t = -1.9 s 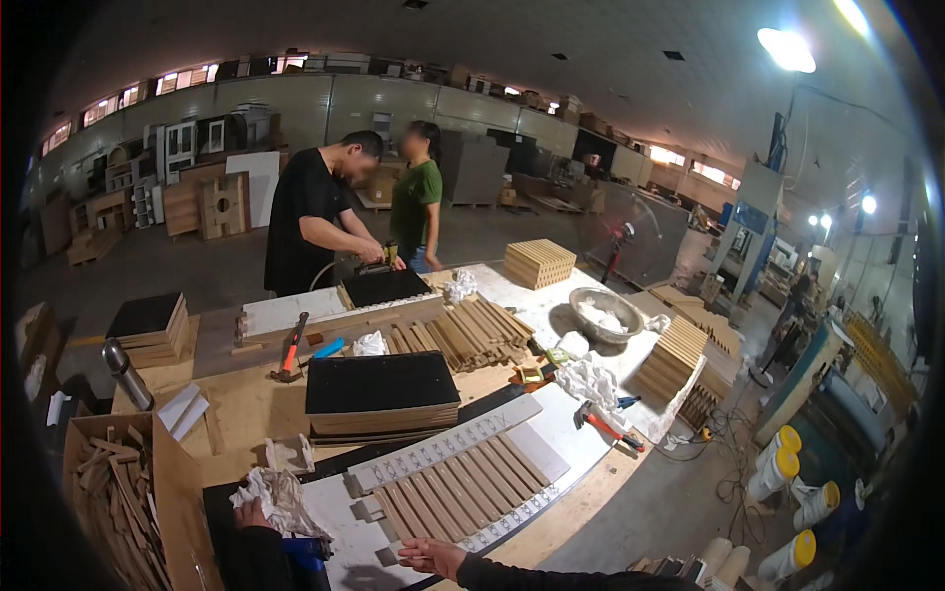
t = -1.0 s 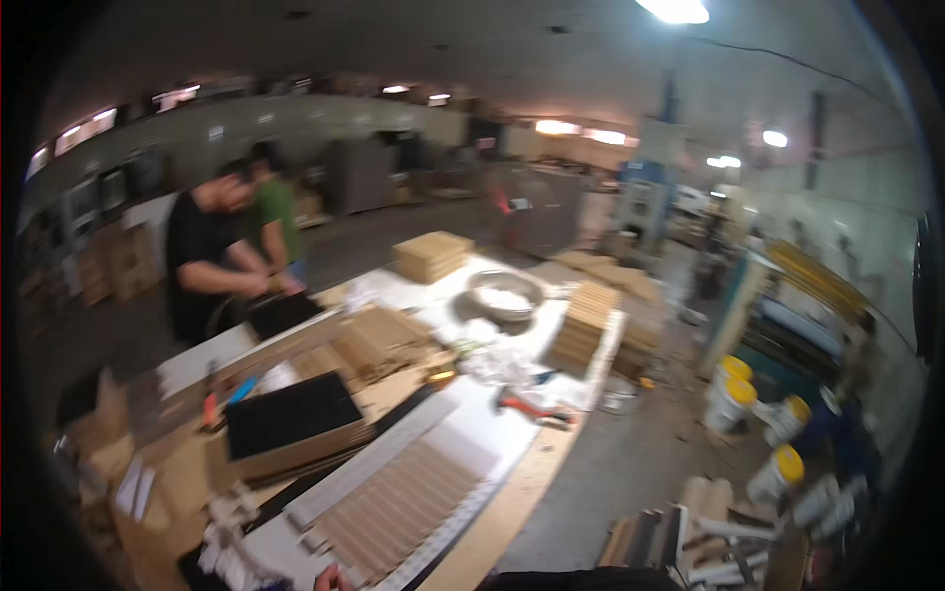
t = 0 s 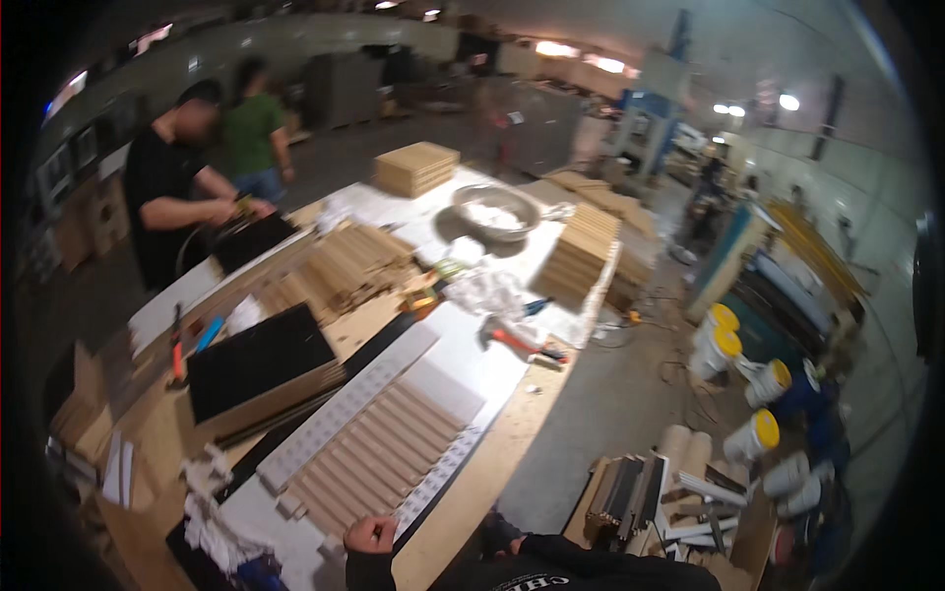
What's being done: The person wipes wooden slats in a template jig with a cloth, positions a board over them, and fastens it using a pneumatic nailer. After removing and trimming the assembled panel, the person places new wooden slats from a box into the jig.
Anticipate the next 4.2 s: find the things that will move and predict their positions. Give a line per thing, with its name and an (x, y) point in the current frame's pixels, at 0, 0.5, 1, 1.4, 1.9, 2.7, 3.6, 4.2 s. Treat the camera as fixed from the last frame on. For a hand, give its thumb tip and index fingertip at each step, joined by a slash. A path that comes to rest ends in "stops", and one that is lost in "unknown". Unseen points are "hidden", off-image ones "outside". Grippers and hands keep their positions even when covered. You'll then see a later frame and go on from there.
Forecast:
black rectangular board: (258, 362) (258, 362) (258, 362) (258, 362) (255, 366) (363, 419) (378, 459) (406, 434)
left hand: (389, 524)/(382, 529) (329, 552)/(312, 548) (376, 533)/(358, 531) (287, 393)/(288, 397) (284, 383)/(279, 395) (410, 474)/(391, 467) (296, 546)/(293, 523) (315, 549)/(293, 519)
right hand: (493, 559)/(499, 561) (487, 423)/(484, 417) (456, 424)/(448, 411) (455, 417)/(448, 409) (458, 410)/(452, 403) (434, 430)/(422, 427) (481, 418)/(460, 413) (528, 372)/(464, 407)

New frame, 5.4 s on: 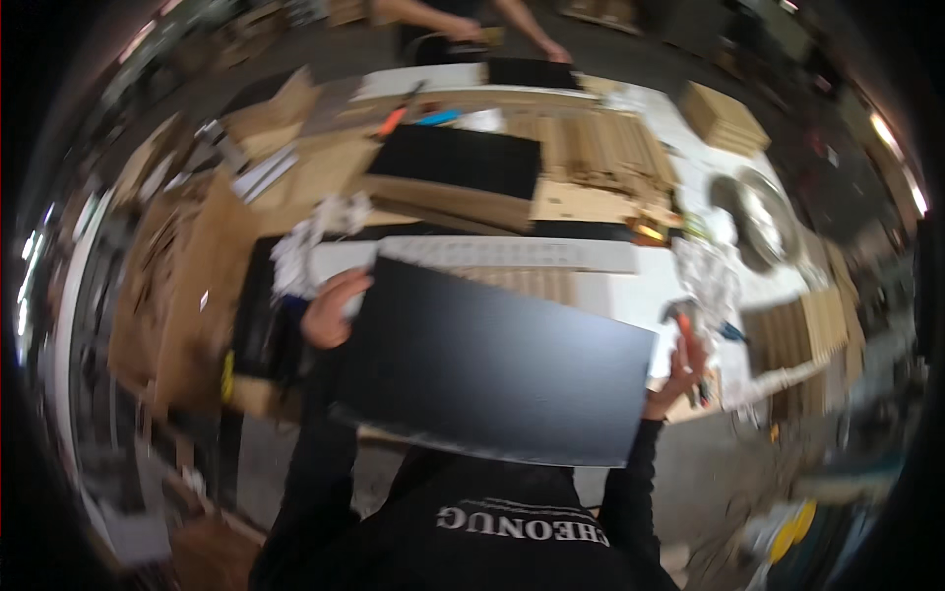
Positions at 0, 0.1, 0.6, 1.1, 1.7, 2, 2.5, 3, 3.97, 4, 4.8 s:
black rectangular board: (495, 366) (489, 357) (508, 355) (496, 340) (503, 358) (482, 352) (463, 308) (457, 301) (463, 300) (464, 301) (493, 307)
left hand: (356, 306)/(361, 284) (373, 297)/(375, 278) (397, 361)/(391, 345) (369, 351)/(363, 340) (392, 360)/(391, 340) (399, 369)/(389, 354) (398, 339)/(383, 323) (397, 336)/(380, 319) (391, 334)/(383, 321) (390, 335)/(383, 322) (384, 314)/(376, 314)
right hand: (655, 357)/(699, 341) (659, 357)/(700, 341) (600, 392)/(608, 376) (589, 354)/(581, 350) (609, 390)/(609, 379) (610, 373)/(617, 361) (602, 327)/(606, 313) (599, 318)/(599, 306) (591, 327)/(597, 318) (592, 329)/(597, 319) (569, 327)/(571, 316)

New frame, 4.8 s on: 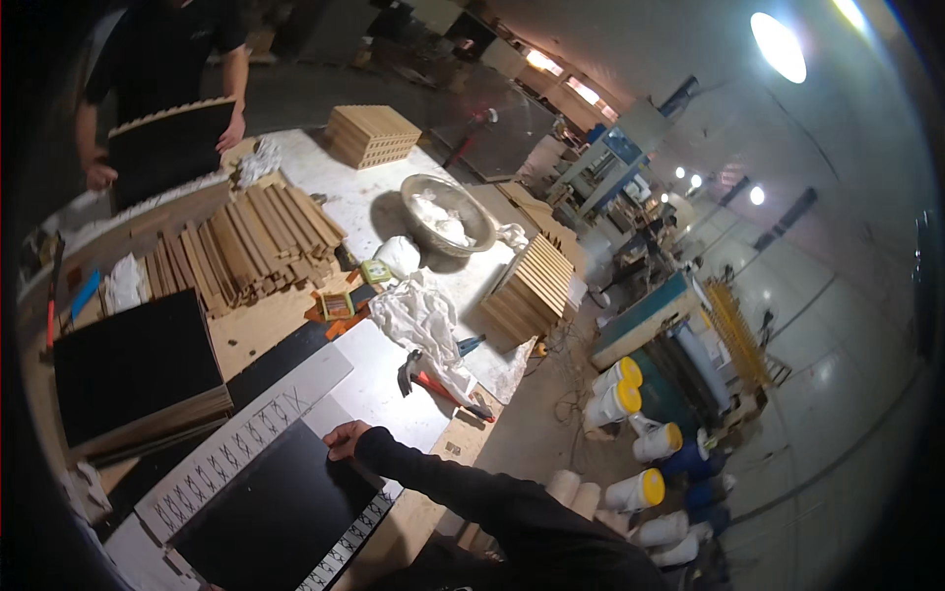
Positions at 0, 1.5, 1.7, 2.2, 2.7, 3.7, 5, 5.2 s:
black rectangular board: (273, 510) (273, 517) (274, 518) (271, 518) (271, 517) (277, 523) (268, 527) (268, 535)
left hand: (213, 583)/(205, 583) outside/(218, 590) stops
right hand: (333, 456)/(325, 443) (376, 492)/(365, 486) (377, 490)/(366, 482) (362, 503)/(357, 498) (352, 511)/(348, 506) (327, 538)/(319, 538) (300, 568)/(287, 567) (300, 566)/(288, 569)

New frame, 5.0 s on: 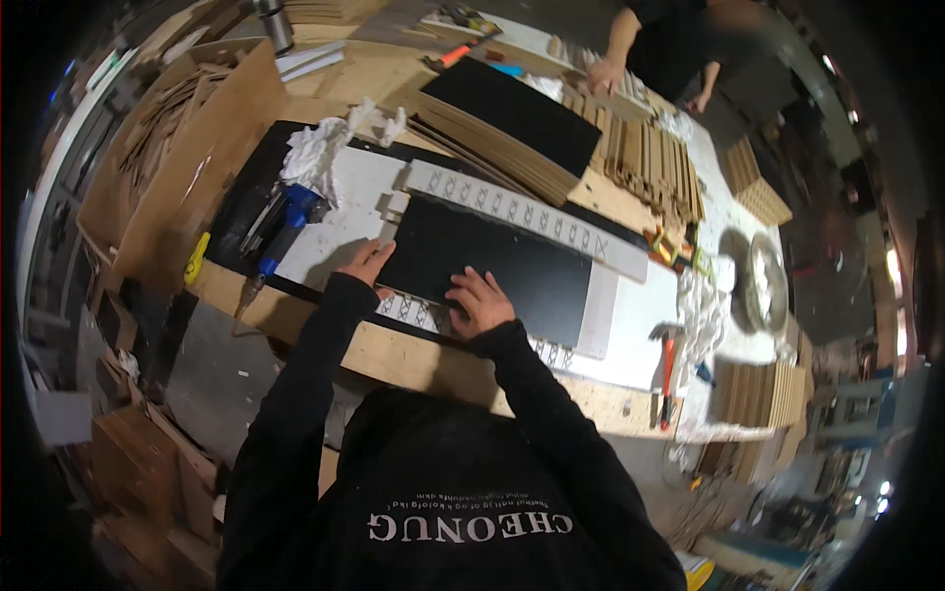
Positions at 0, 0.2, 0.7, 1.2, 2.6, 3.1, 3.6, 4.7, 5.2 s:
left hand: (386, 293)/(388, 243) (363, 300)/(348, 261) (356, 304)/(346, 281) (353, 305)/(343, 280) (379, 275)/(364, 255) (397, 239)/(387, 238) (392, 238)/(383, 238) (379, 246)/(375, 238) (384, 254)/(378, 260)
right hand: (459, 311)/(457, 296) (461, 310)/(455, 298) (449, 304)/(436, 288) (433, 296)/(420, 280) (503, 289)/(522, 264) (561, 318)/(566, 312) (560, 315)/(562, 313) (566, 321)/(566, 328) (570, 349)/(574, 343)

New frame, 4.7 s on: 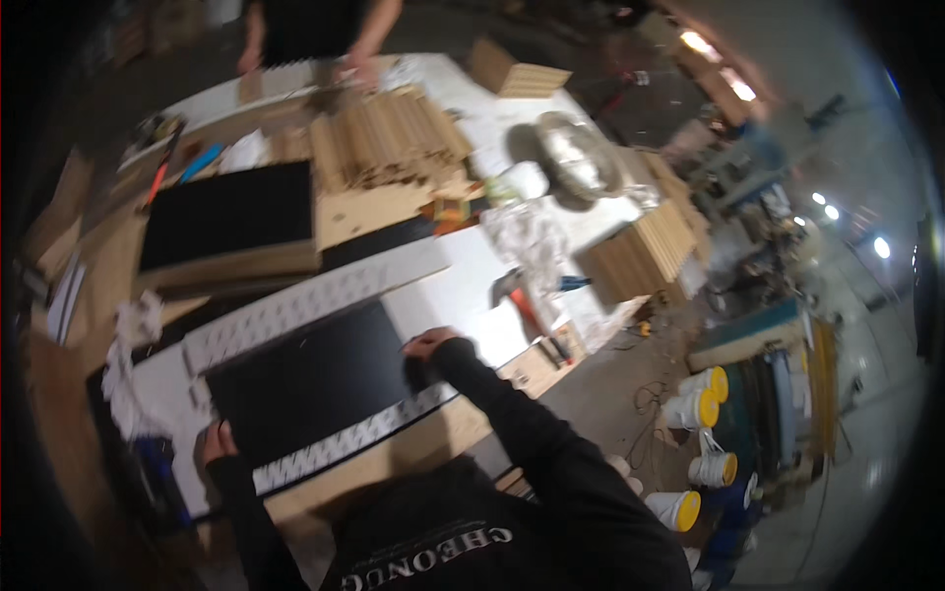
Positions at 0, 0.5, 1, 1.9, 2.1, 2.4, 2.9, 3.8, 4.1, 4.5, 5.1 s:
black rectangular board: (313, 381) (317, 379) (313, 369) (274, 402) (274, 402) (274, 402) (274, 402) (292, 382) (292, 381) (297, 381) (304, 383)
blue pneumatic nailer: hidden hidden (157, 470) (322, 444) (350, 422) (377, 409) (336, 433) (173, 408) (176, 412) (176, 403) (190, 394)
left hand: (223, 432)/(216, 428) (232, 435)/(233, 442) (189, 470)/(162, 468) (319, 455)/(276, 420) (336, 465)/(286, 438) (351, 505)/(296, 480) (298, 472)/(249, 435) (190, 432)/(176, 411) (188, 432)/(176, 413) (189, 425)/(180, 409) (197, 415)/(188, 401)
right hand: (407, 355)/(413, 356) (431, 371)/(431, 362) (428, 344)/(427, 336) (352, 491)/(321, 449) (390, 415)/(376, 429) (434, 387)/(425, 413) (368, 461)/(368, 455) (330, 442)/(301, 406) stops

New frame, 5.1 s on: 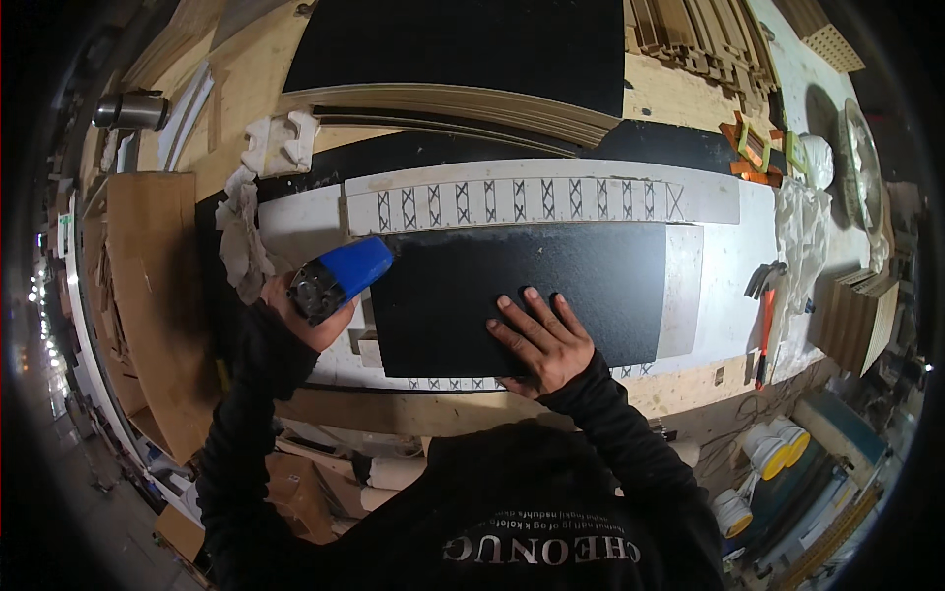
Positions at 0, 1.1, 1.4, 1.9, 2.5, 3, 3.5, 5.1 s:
black rectangular board: (517, 300) (533, 296) (537, 294) (552, 294) (546, 297) (551, 298) (556, 297) (572, 302)
blue pneumatic nailer: (337, 279) (386, 267) (407, 263) (436, 263) (458, 253) (481, 247) (517, 243) (603, 227)
left hand: (340, 298)/(331, 275) (388, 292)/(365, 249) (413, 298)/(395, 250) (445, 303)/(417, 250) (461, 288)/(431, 232) (487, 279)/(466, 227) (521, 280)/(494, 222) (596, 258)/(597, 213)
right hand: (513, 376)/(498, 326) (505, 373)/(494, 328) (504, 374)/(493, 326) (623, 322)/(658, 271) (644, 310)/(653, 284) stops

